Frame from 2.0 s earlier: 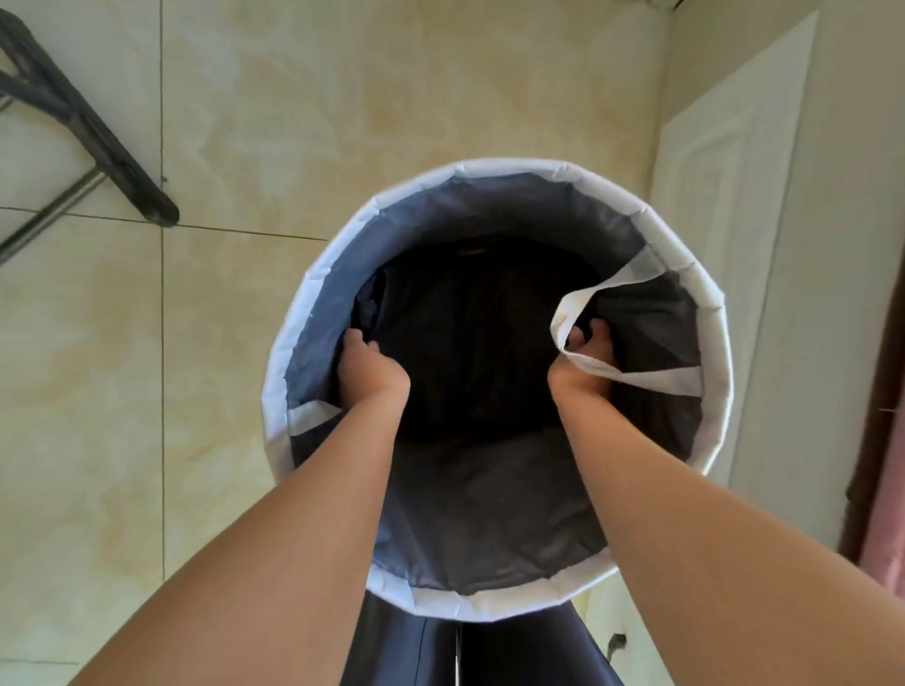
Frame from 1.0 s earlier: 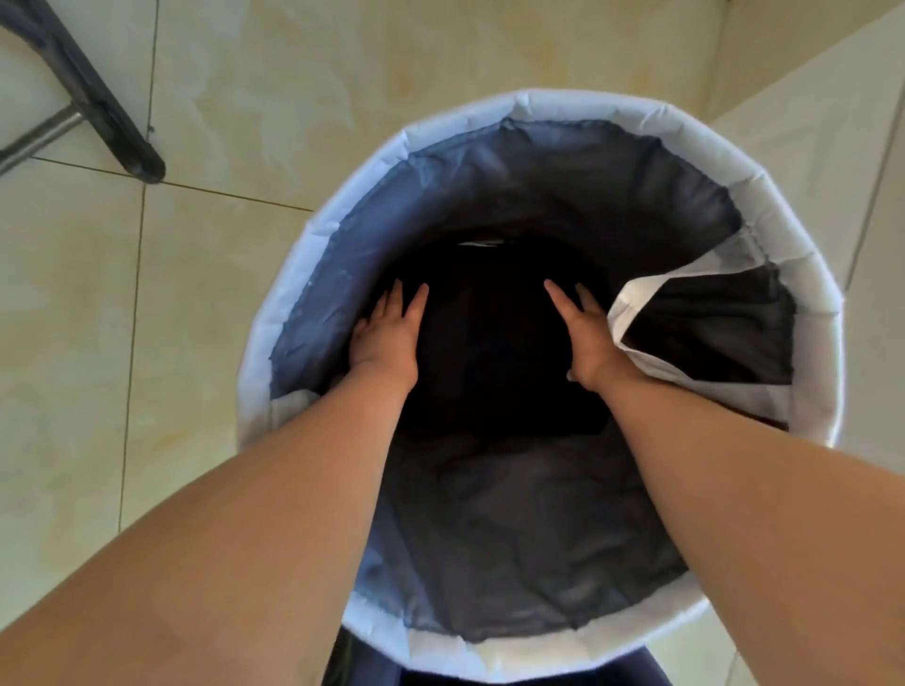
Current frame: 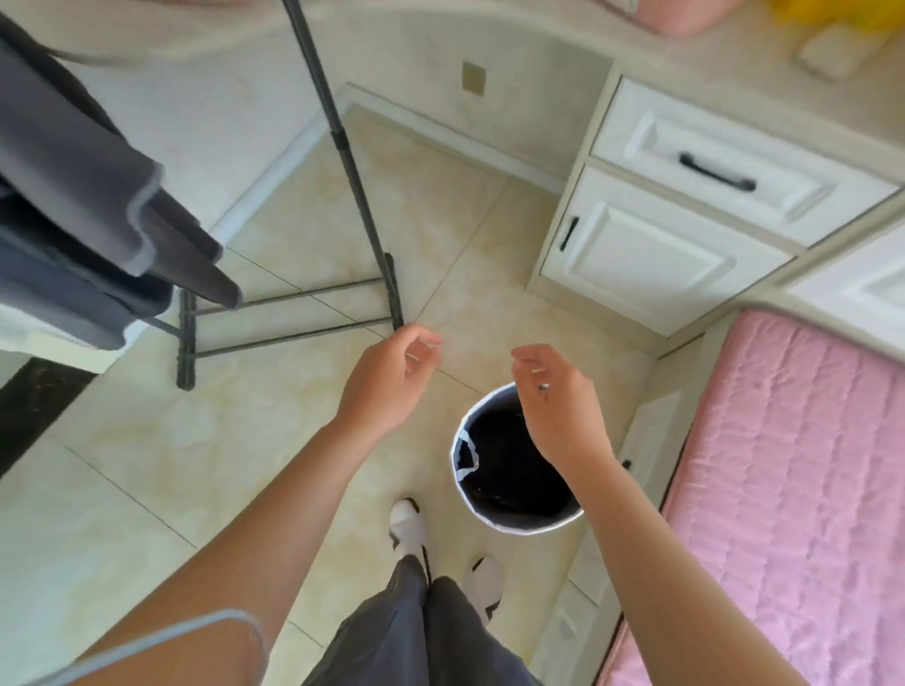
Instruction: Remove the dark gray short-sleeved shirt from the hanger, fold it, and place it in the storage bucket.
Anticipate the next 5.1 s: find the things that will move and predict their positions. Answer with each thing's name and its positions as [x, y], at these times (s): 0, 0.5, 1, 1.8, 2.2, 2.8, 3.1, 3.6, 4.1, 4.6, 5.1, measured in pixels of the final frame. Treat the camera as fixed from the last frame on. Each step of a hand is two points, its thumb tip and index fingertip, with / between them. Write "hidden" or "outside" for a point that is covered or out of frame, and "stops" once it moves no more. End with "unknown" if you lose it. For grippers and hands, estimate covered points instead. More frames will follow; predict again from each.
dark gray short-sleeved shirt: [92, 177] [92, 177] [92, 177] [92, 177] [87, 102] [100, 101] [93, 96] [219, 224] [303, 328] [253, 278] [189, 227]
left hand: [437, 348]/[443, 344] outside/[19, 318] outside outside outside outside outside outside outside outside outside
right hand: [524, 362]/[511, 353] [144, 268]/[138, 263] outside outside outside outside outside outside outside outside outside

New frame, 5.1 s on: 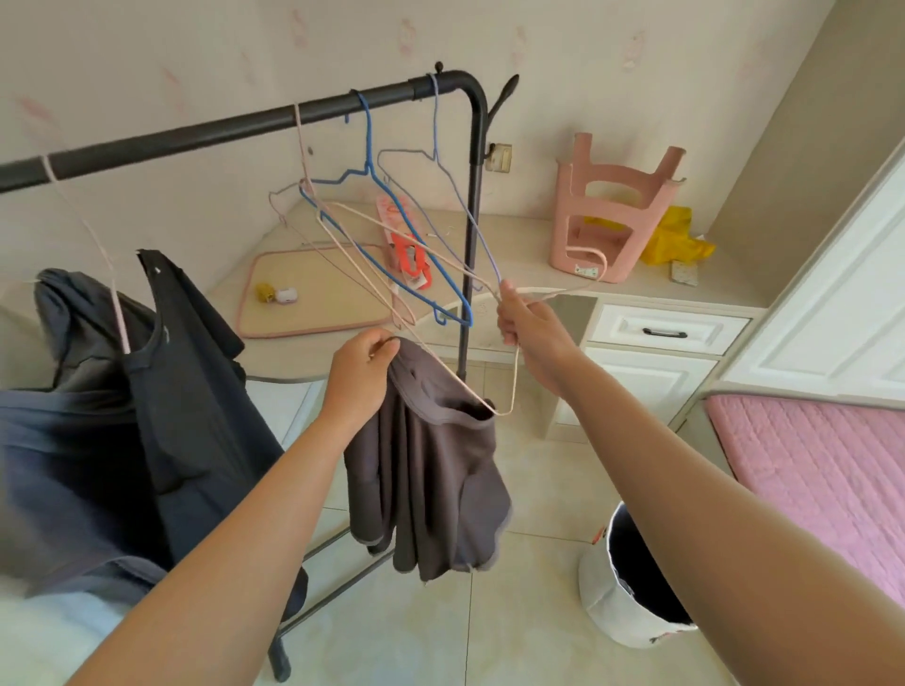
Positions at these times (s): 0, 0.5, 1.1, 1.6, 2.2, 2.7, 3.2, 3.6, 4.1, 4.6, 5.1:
dark gray short-sleeved shirt: [427, 467] [321, 479] [264, 493] [310, 489] [538, 592] outside outside outside outside outside outside
pale pink wire hanger: [445, 297] [345, 279] [285, 266] [260, 270] [260, 270] hidden hidden hidden hidden hidden hidden
left hand: [390, 340]/[396, 352] [303, 336]/[315, 341] [235, 354]/[244, 368] [327, 359]/[330, 376] [634, 458]/[642, 477] outside outside outside outside outside outside
right hand: [500, 282]/[512, 313] [333, 239]/[317, 254] [254, 227]/[247, 236] [336, 279]/[323, 273] [654, 516]/[632, 478] outside outside outside unknown

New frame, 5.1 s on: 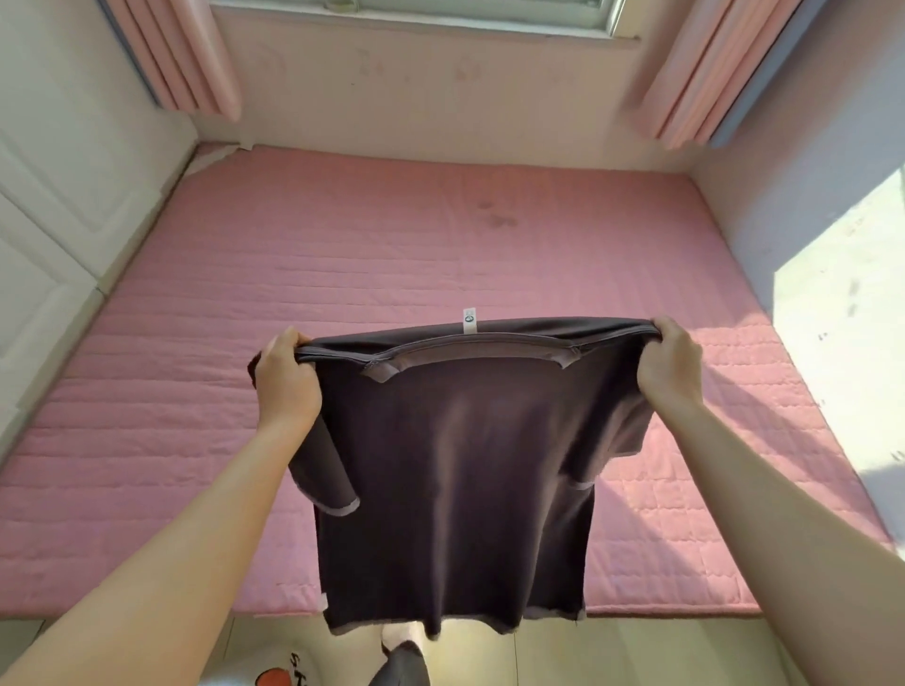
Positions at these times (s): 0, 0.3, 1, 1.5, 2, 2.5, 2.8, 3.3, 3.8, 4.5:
dark gray short-sleeved shirt: [460, 474] [449, 431] [459, 404] [461, 429] [456, 420] [457, 424] [456, 429] [457, 431] stops
left hand: [291, 370]/[308, 352] [332, 337]/[342, 330] [384, 293]/[378, 276] [412, 446]/[408, 423] [411, 569]/[408, 505] [361, 563]/[376, 541] [345, 561]/[361, 550] [333, 561]/[347, 552] [319, 570]/[336, 555] [327, 573]/[332, 556]
right hand: [666, 351]/[645, 330] [581, 315]/[568, 315] [533, 294]/[538, 279] [505, 431]/[508, 417] [511, 559]/[505, 499] [544, 557]/[535, 515] [569, 552]/[557, 535] [579, 550]/[574, 543] [610, 552]/[600, 546] [619, 553]/[614, 543]

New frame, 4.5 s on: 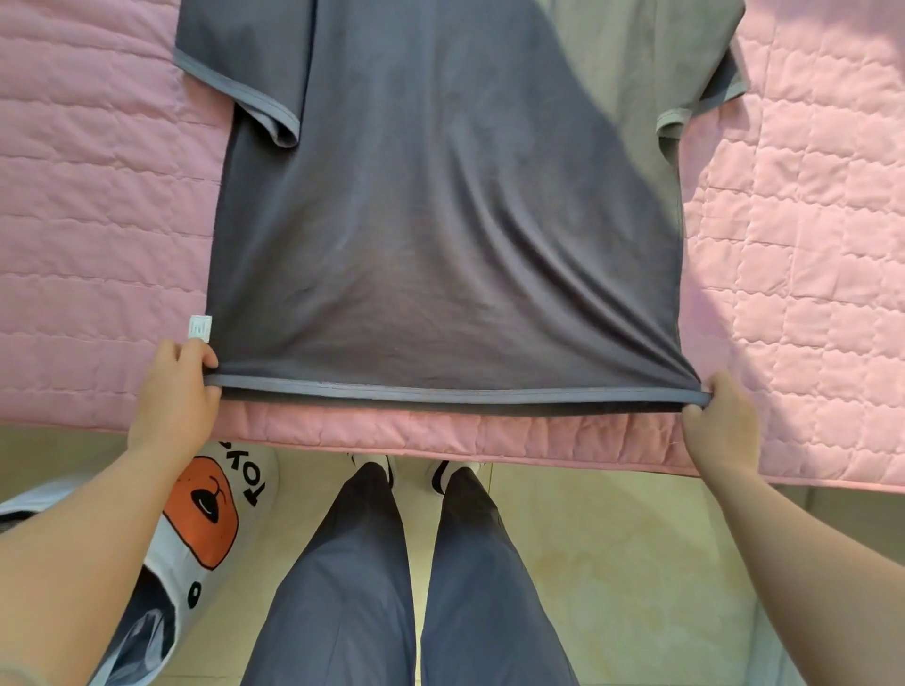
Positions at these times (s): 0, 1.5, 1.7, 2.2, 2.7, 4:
dark gray short-sleeved shirt: [460, 170] [441, 155] [422, 137] [384, 120] [389, 94] [402, 128]
left hand: [201, 390]/[206, 366] [245, 70]/[238, 72] [174, 26]/[169, 12] outside [161, 19]/[146, 25] [216, 96]/[189, 78]
right hand: [704, 414]/[702, 398] [359, 120]/[339, 115] [305, 64]/[288, 58] outside outside outside

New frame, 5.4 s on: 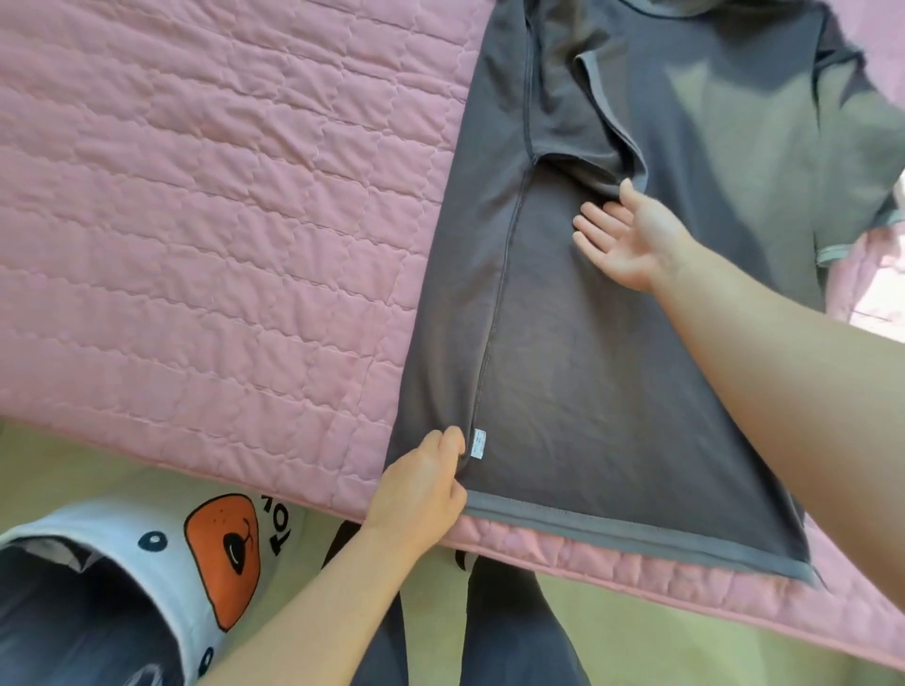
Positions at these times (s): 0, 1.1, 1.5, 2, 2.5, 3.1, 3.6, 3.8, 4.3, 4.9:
dark gray short-sleeved shirt: [622, 283] [636, 238] [634, 226] [619, 215] [620, 236] [624, 243] [644, 249] [647, 245] stops
left hand: [457, 468]/[461, 448] [510, 120]/[524, 60] [504, 156]/[531, 3] [505, 155]/[528, 6] [521, 164]/[585, 112] [747, 283]/[782, 225] [812, 299]/[864, 239] [817, 299]/[869, 234] [820, 305]/[841, 233] [803, 304]/[833, 237]
right hand: [615, 182]/[596, 206] [609, 120]/[656, 84] [690, 121]/[680, 129] [692, 102]/[670, 121] [639, 200]/[646, 200] [876, 217]/[863, 230] outside outside outside outside

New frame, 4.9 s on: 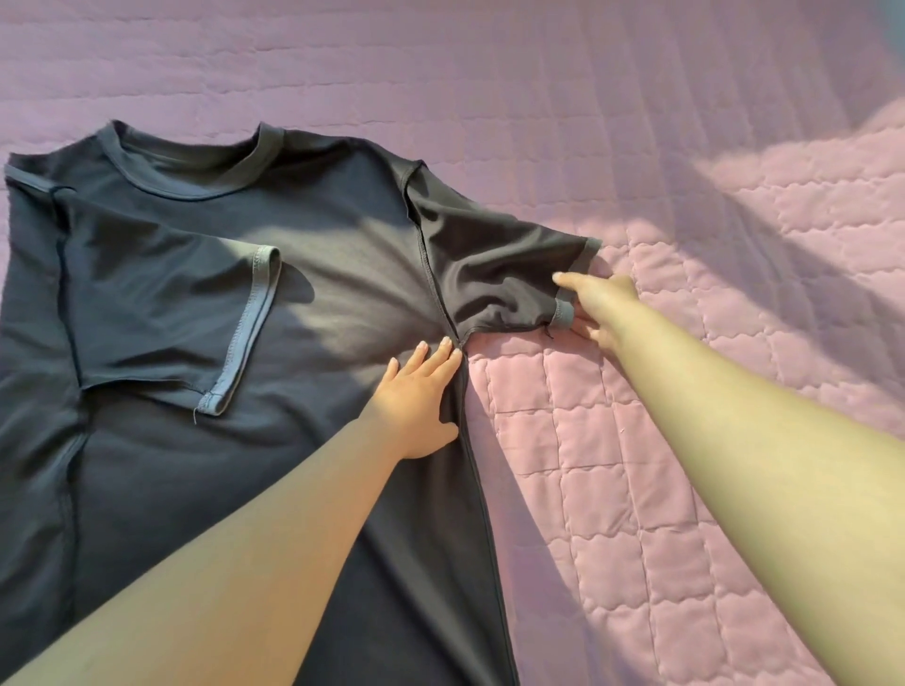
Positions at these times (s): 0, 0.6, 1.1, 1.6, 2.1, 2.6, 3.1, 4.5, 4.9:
dark gray short-sleeved shirt: [240, 431] [195, 458] [190, 469] [199, 467] [176, 492] [167, 486] [178, 478] [204, 433] [191, 433]
left hand: [453, 422]/[458, 342] [432, 461]/[400, 403] [394, 561]/[392, 528] [468, 655]/[458, 656] outside/[450, 675] outside outside [279, 381]/[260, 321] [172, 306]/[185, 309]
right hand: [549, 275]/[564, 275] [393, 195]/[406, 194] [277, 354]/[273, 336] [382, 482]/[388, 465] [364, 521]/[360, 511] [306, 580]/[307, 549] [372, 529]/[356, 519] [352, 208]/[355, 195] [343, 154]/[342, 160]

